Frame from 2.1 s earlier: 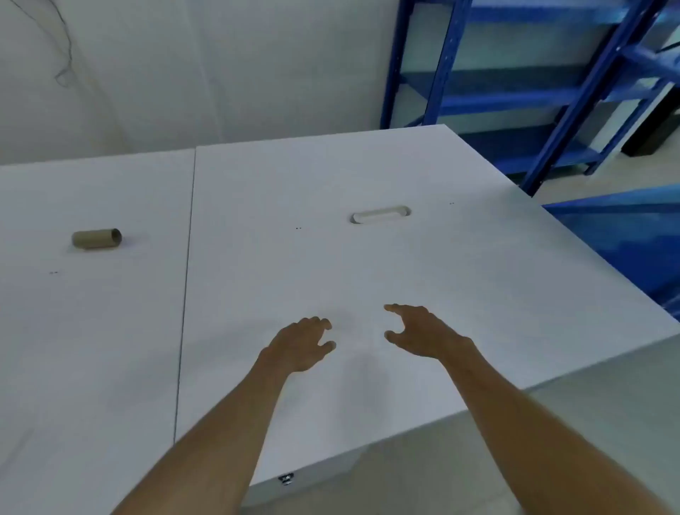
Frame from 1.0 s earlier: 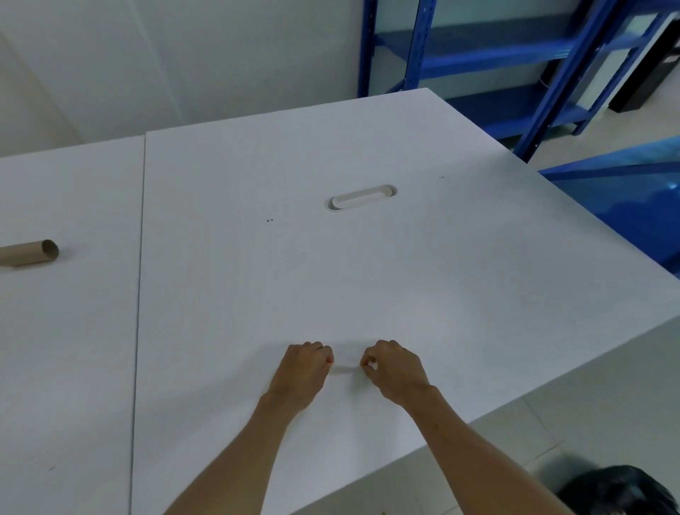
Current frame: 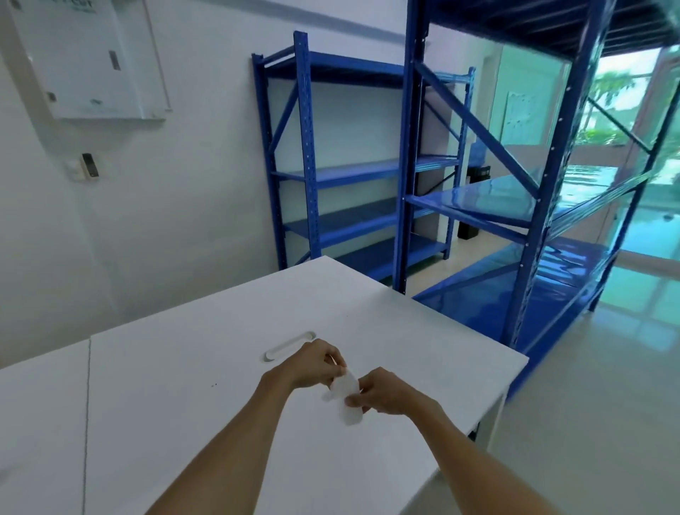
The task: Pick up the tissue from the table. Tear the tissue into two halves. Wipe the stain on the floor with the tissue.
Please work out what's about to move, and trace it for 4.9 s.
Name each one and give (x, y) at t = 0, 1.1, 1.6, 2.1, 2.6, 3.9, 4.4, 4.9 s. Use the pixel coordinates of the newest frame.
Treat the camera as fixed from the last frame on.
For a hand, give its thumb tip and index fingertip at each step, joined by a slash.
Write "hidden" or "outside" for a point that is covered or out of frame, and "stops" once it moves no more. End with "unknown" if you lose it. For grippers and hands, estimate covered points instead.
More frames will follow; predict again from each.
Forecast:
white paper tissue: (344, 395) outside outside outside outside outside outside outside
left hand: (340, 370)/(342, 372) outside outside outside outside outside outside outside
right hand: (347, 402)/(351, 398) outside outside outside outside outside outside outside

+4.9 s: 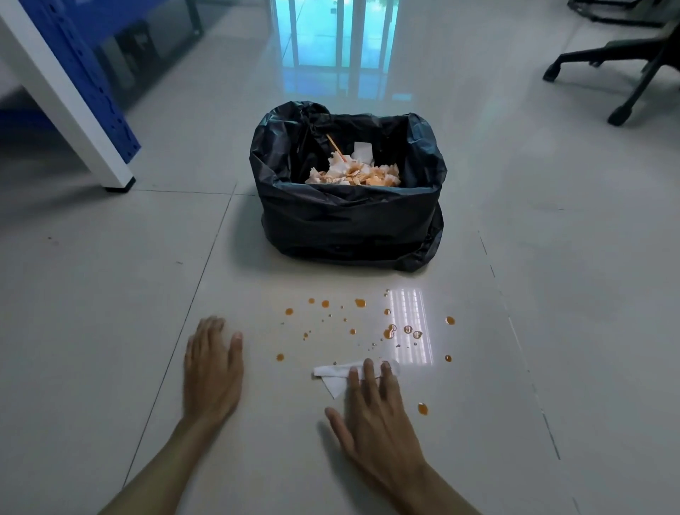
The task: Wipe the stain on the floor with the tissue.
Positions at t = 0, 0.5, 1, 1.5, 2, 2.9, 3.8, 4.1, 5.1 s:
white paper tissue: (346, 376) (385, 370) (416, 347) (333, 283) (326, 305) (407, 282) (435, 305) (412, 287) (455, 330)
left hand: (237, 335)/(222, 321) (238, 324)/(226, 316) (244, 328)/(230, 306) (244, 327)/(243, 300) (243, 326)/(244, 300) (245, 328)/(244, 302) (242, 331)/(242, 302) (243, 335)/(240, 306) (244, 362)/(236, 329)
right hand: (331, 407)/(360, 380) (402, 367)/(402, 354) (378, 363)/(415, 346) (284, 319)/(309, 287) (314, 360)/(329, 328) (354, 309)/(385, 280) (419, 357)/(444, 314) (386, 333)/(414, 294) (443, 379)/(462, 339)

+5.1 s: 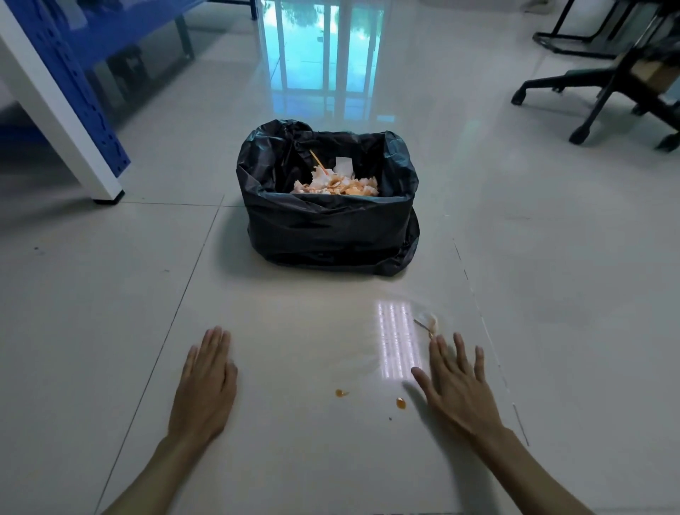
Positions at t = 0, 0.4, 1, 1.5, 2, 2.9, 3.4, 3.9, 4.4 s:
white paper tissue: (429, 327) (297, 355) (448, 353) (329, 403) (408, 329) (339, 368) (334, 364) (317, 358) (328, 285)
left hand: (228, 362)/(221, 332) (252, 375)/(245, 342) (254, 374)/(245, 342) (254, 375)/(243, 344) (254, 374)/(246, 344) (242, 353)/(250, 348) (241, 352)/(250, 349) (241, 351)/(248, 348) (231, 340)/(228, 314)
right hand: (418, 372)/(437, 337) (276, 436)/(294, 377) (446, 406)/(462, 376) (325, 500)/(333, 432) (383, 377)/(402, 337) (368, 410)/(358, 402) (354, 364)/(342, 363) (313, 403)/(324, 362) (299, 315)/(330, 287)

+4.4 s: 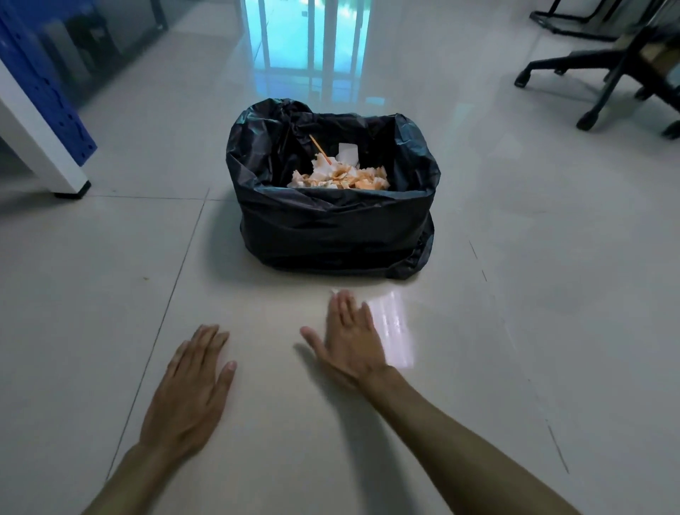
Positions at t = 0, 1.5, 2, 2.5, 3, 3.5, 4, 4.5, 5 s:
white paper tissue: (337, 293) hidden (301, 350) (331, 350) (362, 349) (283, 441) (506, 388) (378, 433) (282, 433)
left hand: (228, 363)/(222, 329) (221, 371)/(219, 334) (208, 374)/(219, 338) (218, 378)/(219, 338) (228, 395)/(226, 352) (233, 411)/(229, 365) (231, 411)/(229, 364) stops
right hand: (306, 329)/(338, 294) (393, 330)/(413, 315) (292, 404)/(310, 363) (342, 377)/(376, 348) (355, 397)/(366, 351) outside/(292, 452) (476, 423)/(499, 400) (368, 498)/(381, 440) outside/(288, 442)

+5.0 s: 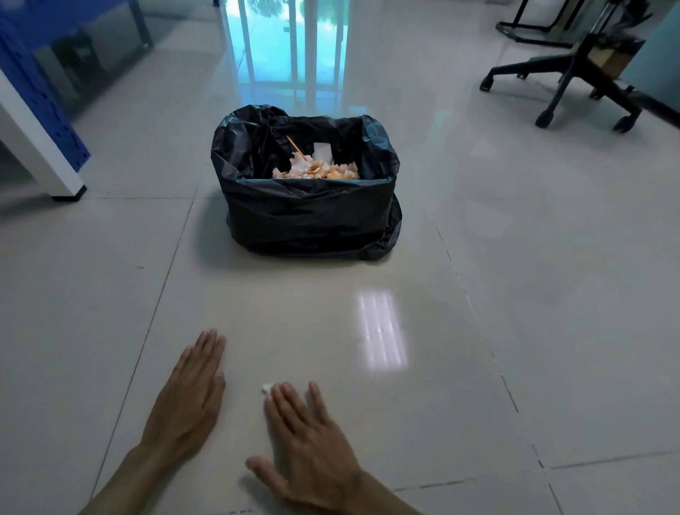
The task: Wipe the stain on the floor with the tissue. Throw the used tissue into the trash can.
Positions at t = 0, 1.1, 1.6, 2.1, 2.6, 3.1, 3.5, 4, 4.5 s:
white paper tissue: (268, 390) (225, 317) (406, 293) (267, 344) (329, 313) (331, 294) outside hidden hidden
left hand: (218, 371)/(218, 336) (203, 339)/(202, 313) (202, 342)/(199, 312) (230, 360)/(230, 329) (239, 337)/(243, 338) (268, 197)/(261, 167) (275, 196)/(264, 170) (271, 200)/(264, 166) (262, 196)/(254, 175)
right hand: (252, 455)/(274, 398) (225, 351)/(235, 324) (382, 315)/(408, 296) (268, 381)/(272, 349) (339, 353)/(336, 331) (321, 319)/(310, 308) (374, 21)/outside (335, 153)/(328, 138) (340, 178)/(343, 154)

